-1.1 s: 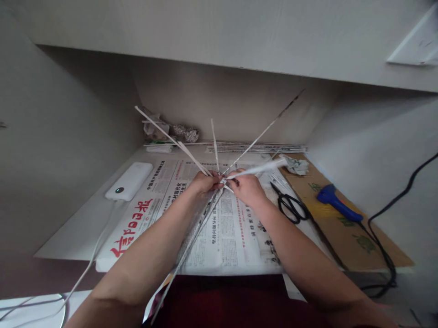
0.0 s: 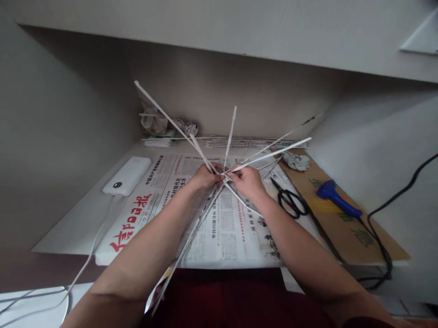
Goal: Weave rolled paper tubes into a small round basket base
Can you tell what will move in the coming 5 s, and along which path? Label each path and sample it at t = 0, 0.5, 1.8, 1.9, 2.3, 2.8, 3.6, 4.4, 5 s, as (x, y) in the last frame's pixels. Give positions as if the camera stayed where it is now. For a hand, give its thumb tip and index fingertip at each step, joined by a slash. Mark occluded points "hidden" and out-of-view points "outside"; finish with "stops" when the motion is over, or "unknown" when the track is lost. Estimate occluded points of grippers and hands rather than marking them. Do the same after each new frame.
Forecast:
woven paper tube base with spokes: (225, 177) (219, 173) (220, 173) (220, 172) (218, 172) (216, 174) (208, 166) (217, 169) (220, 171)
left hand: (229, 179)/(227, 171) (224, 172)/(219, 164) (226, 171)/(219, 168) (224, 170)/(217, 167) (223, 170)/(218, 166) (220, 168)/(217, 166) (212, 162)/(207, 159) (221, 167)/(216, 161) (224, 169)/(218, 163)
right hand: (228, 174)/(227, 175) (227, 174)/(229, 173) (226, 166)/(227, 169) (224, 167)/(224, 168) (222, 169)/(220, 168) (221, 176)/(219, 174) (238, 163)/(239, 169) (233, 166)/(233, 168) (228, 170)/(230, 171)

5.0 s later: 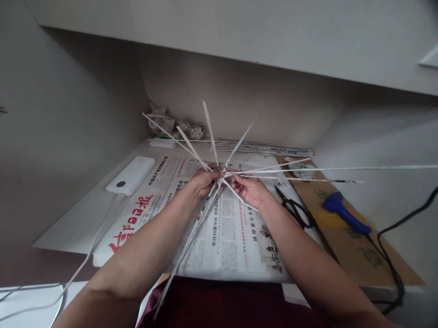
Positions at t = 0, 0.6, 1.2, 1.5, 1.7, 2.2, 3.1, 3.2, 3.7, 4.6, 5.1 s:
woven paper tube base with spokes: (224, 176) (221, 174) (222, 174) (222, 174) (223, 175) (224, 174) (220, 173) (220, 173) (220, 172) (222, 172) (225, 165)
right hand: (232, 176)/(235, 176) (232, 175)/(232, 175) (228, 174)/(228, 176) (225, 176)/(226, 178) (228, 173)/(229, 180) (229, 172)/(227, 181) (236, 168)/(233, 169) (233, 172)/(231, 170) (228, 183)/(224, 176) (227, 171)/(229, 177) (224, 165)/(228, 169)

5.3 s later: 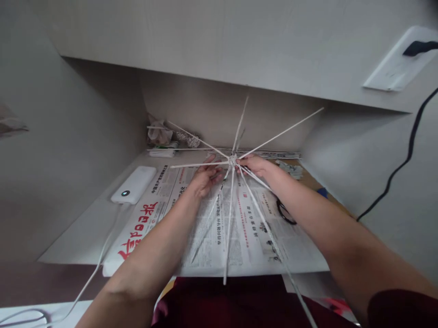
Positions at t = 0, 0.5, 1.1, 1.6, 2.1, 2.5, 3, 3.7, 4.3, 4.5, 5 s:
woven paper tube base with spokes: (233, 161) (229, 178) (230, 190) (229, 190) (224, 183) (221, 178) (226, 182) (229, 185) stops
left hand: (218, 171)/(216, 158) (222, 174)/(220, 170) (233, 185)/(233, 180) (232, 187)/(227, 185) (224, 179)/(221, 178) (218, 176)/(218, 174) (223, 179)/(222, 178) (228, 182)/(228, 181) (225, 181)/(226, 179) stops
right hand: (230, 162)/(234, 163) (229, 177)/(234, 178) (231, 191)/(231, 189) (232, 189)/(229, 184) (242, 149)/(241, 151) (243, 164)/(244, 172) (232, 176)/(232, 178) (230, 176)/(232, 178) (230, 174)/(234, 174) (229, 173)/(231, 175) (229, 179)/(228, 181)

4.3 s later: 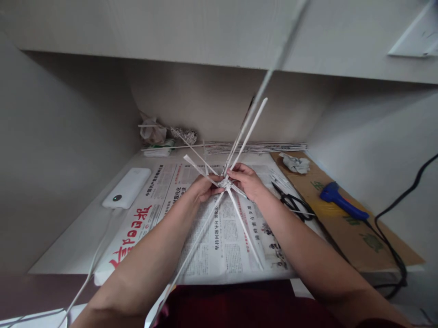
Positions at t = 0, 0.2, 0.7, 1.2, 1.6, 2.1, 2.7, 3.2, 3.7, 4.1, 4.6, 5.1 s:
right hand: (227, 172)/(232, 172) (225, 172)/(228, 173) (228, 177)/(227, 179) (226, 176)/(227, 178) (228, 178)/(229, 179) (227, 176)/(230, 174) (230, 173)/(233, 175) (229, 178)/(232, 179) (227, 177)/(229, 179) stops

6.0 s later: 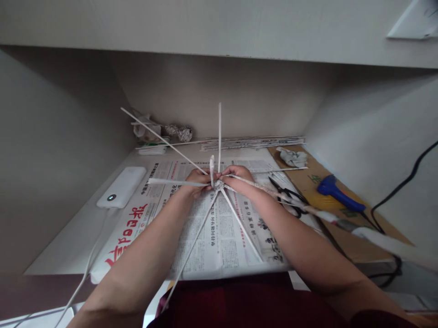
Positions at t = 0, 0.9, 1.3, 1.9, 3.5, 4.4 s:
woven paper tube base with spokes: (218, 184) (220, 184) (219, 184) (211, 174) (225, 178) (226, 180)
left hand: (225, 175)/(219, 176) (224, 175)/(219, 175) (224, 176)/(217, 177) (212, 168)/(206, 166) (226, 173)/(219, 173) (224, 175)/(220, 173)
right hand: (220, 177)/(221, 177) (224, 176)/(225, 176) (224, 176)/(224, 175) (238, 154)/(240, 163) unknown

